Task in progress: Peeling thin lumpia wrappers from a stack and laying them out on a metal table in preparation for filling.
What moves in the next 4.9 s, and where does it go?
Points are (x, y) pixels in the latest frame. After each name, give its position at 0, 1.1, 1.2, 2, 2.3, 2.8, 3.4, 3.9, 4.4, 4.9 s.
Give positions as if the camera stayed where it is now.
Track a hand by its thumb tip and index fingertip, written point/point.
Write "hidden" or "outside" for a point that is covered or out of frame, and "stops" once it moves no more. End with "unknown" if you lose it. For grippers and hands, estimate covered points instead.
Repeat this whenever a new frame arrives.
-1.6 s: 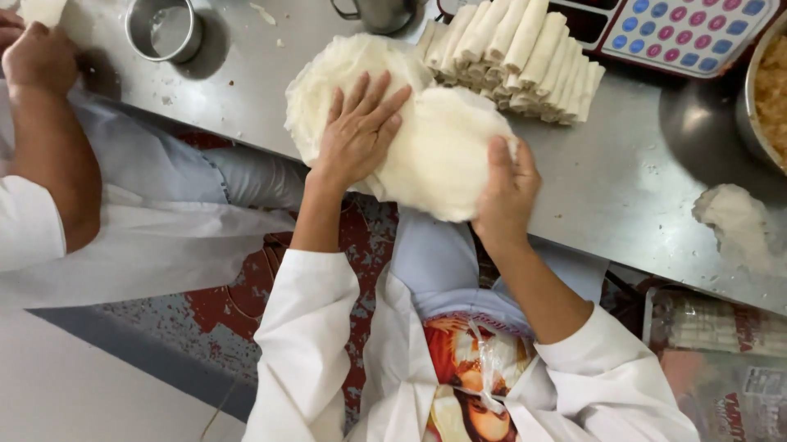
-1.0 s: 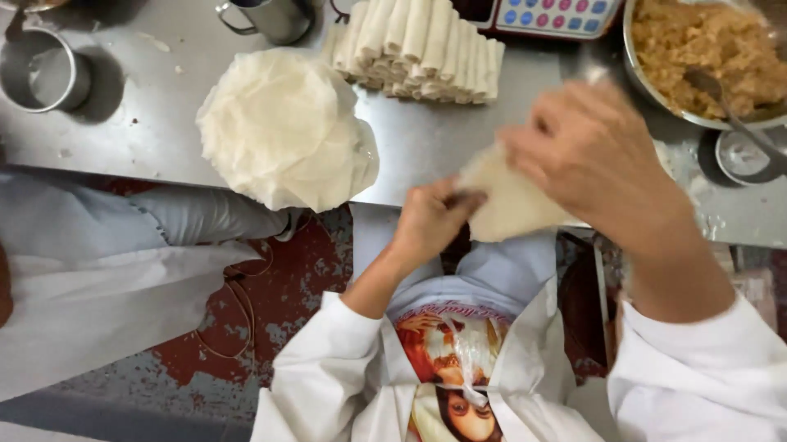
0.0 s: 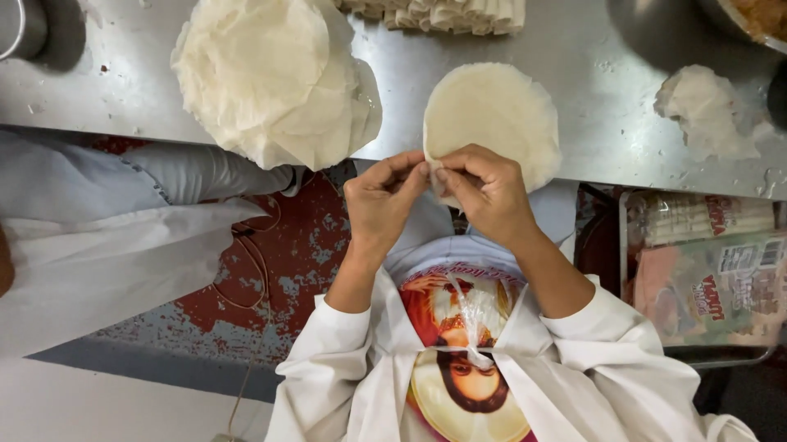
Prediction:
thin stack of round lumpia wrappers: (492, 129) (484, 140) (483, 141) (474, 145) (466, 150) (469, 148) (470, 129) (466, 135) (457, 145) (455, 167)
left hand: (426, 167)/(419, 153) (425, 184)/(414, 166) (415, 180)/(410, 166) (407, 176)/(414, 166) (395, 179)/(397, 160) (355, 156)/(435, 136) (423, 177)/(413, 164) (421, 179)/(417, 171) (413, 169)/(409, 160) (419, 150)/(420, 148)
right hand: (438, 167)/(431, 167) (426, 177)/(413, 172) (427, 177)/(412, 170) (429, 183)/(426, 179) (450, 167)/(447, 167) (419, 214)/(407, 214) (417, 206)/(427, 168) (441, 168)/(439, 166) (437, 173)/(434, 153) (481, 151)/(470, 145)

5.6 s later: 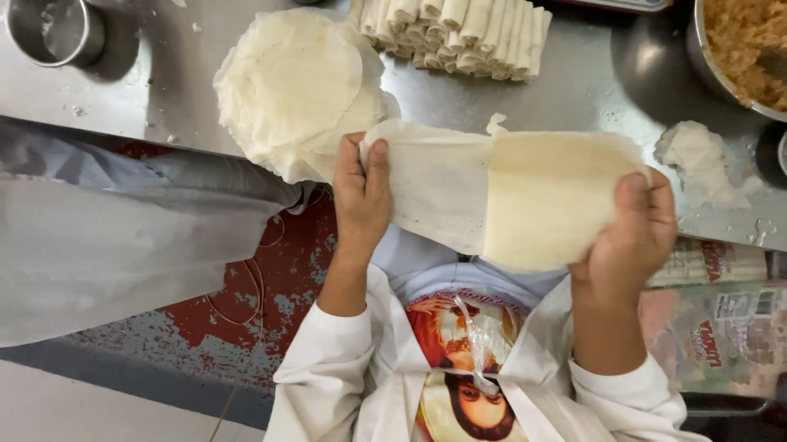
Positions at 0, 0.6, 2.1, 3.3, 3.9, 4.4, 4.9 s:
thin stack of round lumpia wrappers: (559, 199) (691, 170) (502, 165) (581, 180) (616, 137) (629, 139) (629, 139)
single translucent lumpia wrapper: (430, 184) (305, 92) hidden hidden hidden hidden hidden
single translucent lumpia wrapper: hidden hidden hidden (494, 178) (478, 154) (471, 152) (477, 158)
left hand: (378, 144)/(380, 153) (298, 119)/(271, 77) (436, 183)/(434, 165) (457, 156)/(466, 147) (416, 168)/(408, 152) (419, 207)/(406, 180) (423, 199)/(419, 177)
right hand: (629, 179)/(628, 179) (670, 187)/(692, 171) (503, 190)/(489, 179) (630, 174)/(624, 180) (574, 153)/(585, 134) (437, 192)/(431, 184) (460, 188)/(457, 181)

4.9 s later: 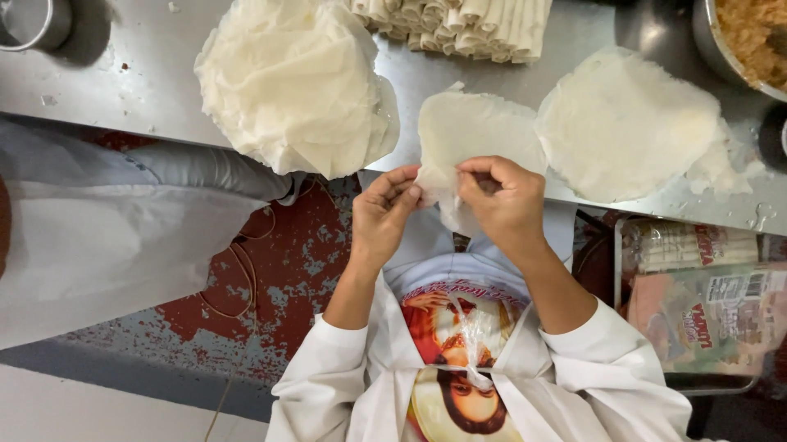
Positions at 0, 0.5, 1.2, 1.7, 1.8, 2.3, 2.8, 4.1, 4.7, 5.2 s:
thin stack of round lumpia wrappers: (627, 125) (627, 125) (627, 125) (627, 125) (627, 125) (627, 125) (627, 125) (471, 149) (478, 151) (442, 152)
single translucent lumpia wrapper: (477, 145) (483, 146) (482, 159) (489, 168) (490, 175) (464, 143) (444, 158) hidden hidden hidden
left hand: (421, 189)/(416, 166) (427, 184)/(433, 170) (437, 176)/(421, 143) (440, 176)/(437, 150) (440, 168)/(441, 146) (402, 140)/(409, 144) (357, 127)/(364, 136) (427, 157)/(417, 143) (447, 182)/(442, 187) (361, 160)/(402, 150)
right hand: (460, 176)/(457, 170) (443, 177)/(451, 159) (474, 169)/(461, 165) (479, 169)/(463, 161) (483, 172)/(462, 164) (532, 143)/(524, 147) (709, 146)/(703, 151) (479, 163)/(469, 148) (473, 163)/(468, 158) (420, 201)/(422, 206)

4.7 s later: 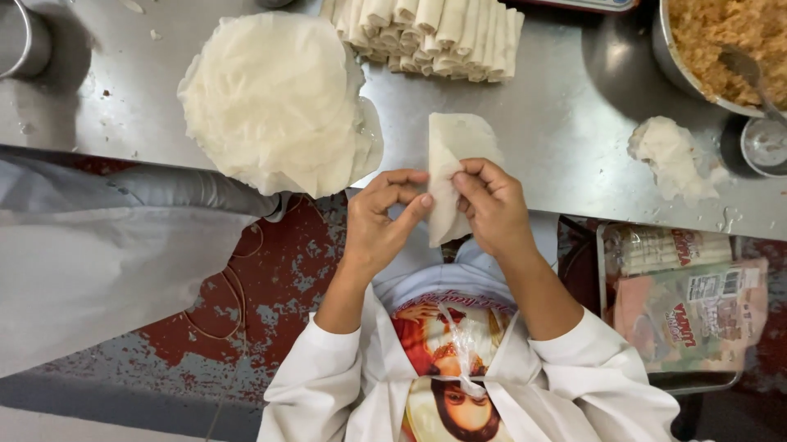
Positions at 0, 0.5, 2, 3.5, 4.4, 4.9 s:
thin stack of round lumpia wrappers: (461, 166) (416, 170) (439, 167) (418, 180) (427, 171) (417, 176)
left hand: (431, 197)/(428, 202) (348, 178)/(388, 167) (413, 210)/(406, 196) (398, 214)/(392, 201) (425, 226)/(415, 215) (380, 212)/(383, 203)
right hand: (457, 178)/(451, 173) (406, 217)/(408, 222) (420, 207)/(415, 201) (414, 244)/(414, 220) (430, 199)/(428, 195) (410, 165)/(404, 158)

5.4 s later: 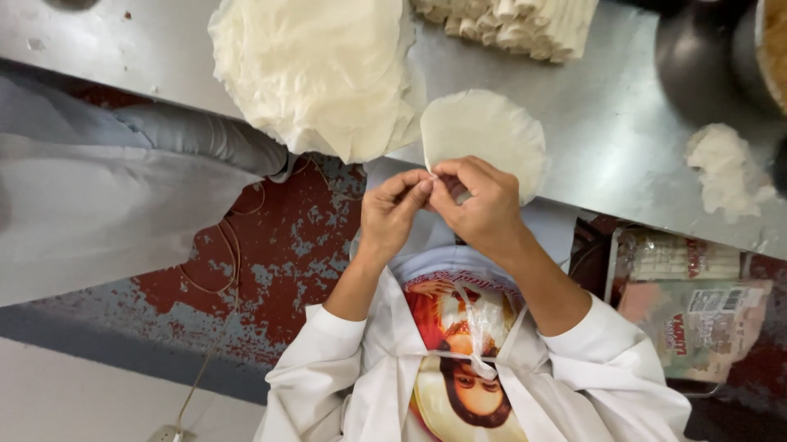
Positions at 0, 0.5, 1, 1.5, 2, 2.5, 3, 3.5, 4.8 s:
thin stack of round lumpia wrappers: (483, 141) (486, 143) (486, 143) (486, 135) (490, 132) (488, 134) (486, 139) (482, 139) (447, 142)
loose pile of peeled lumpia wrappers: (315, 68) (315, 68) (315, 68) (315, 68) (315, 68) (315, 68) (315, 68) (315, 68) outside
left hand: (433, 182)/(435, 174) (456, 183)/(454, 174) (458, 188)/(456, 181) (468, 192)/(466, 178) (450, 171)/(445, 158) (442, 180)/(440, 167) (429, 178)/(428, 174) (437, 175)/(433, 172) (268, 1)/outside
right hand: (434, 176)/(434, 167) (467, 175)/(462, 169) (470, 174)/(464, 173) (475, 166)/(468, 170) (459, 168)/(458, 167) (454, 175)/(451, 178) (442, 179)/(439, 183) (452, 179)/(447, 179) (454, 105)/(455, 106)

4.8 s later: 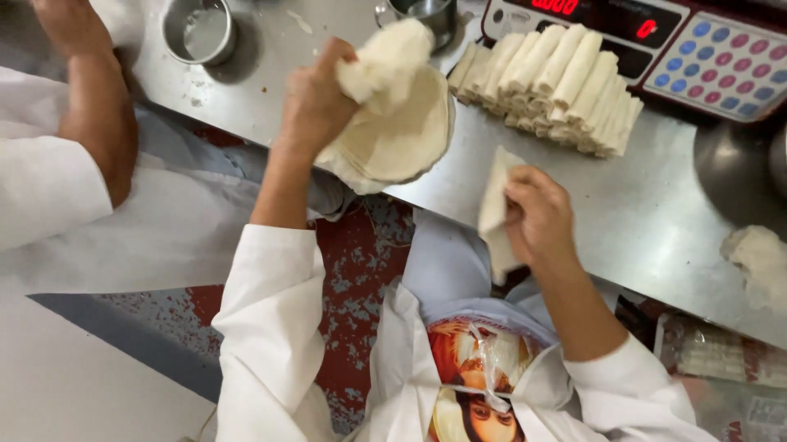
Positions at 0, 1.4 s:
loose pile of peeled lumpia wrappers: (384, 68) (404, 145)
left hand: (371, 94)/(352, 63) (376, 81)/(370, 92)
right hand: (507, 182)/(508, 183) (529, 228)/(525, 224)

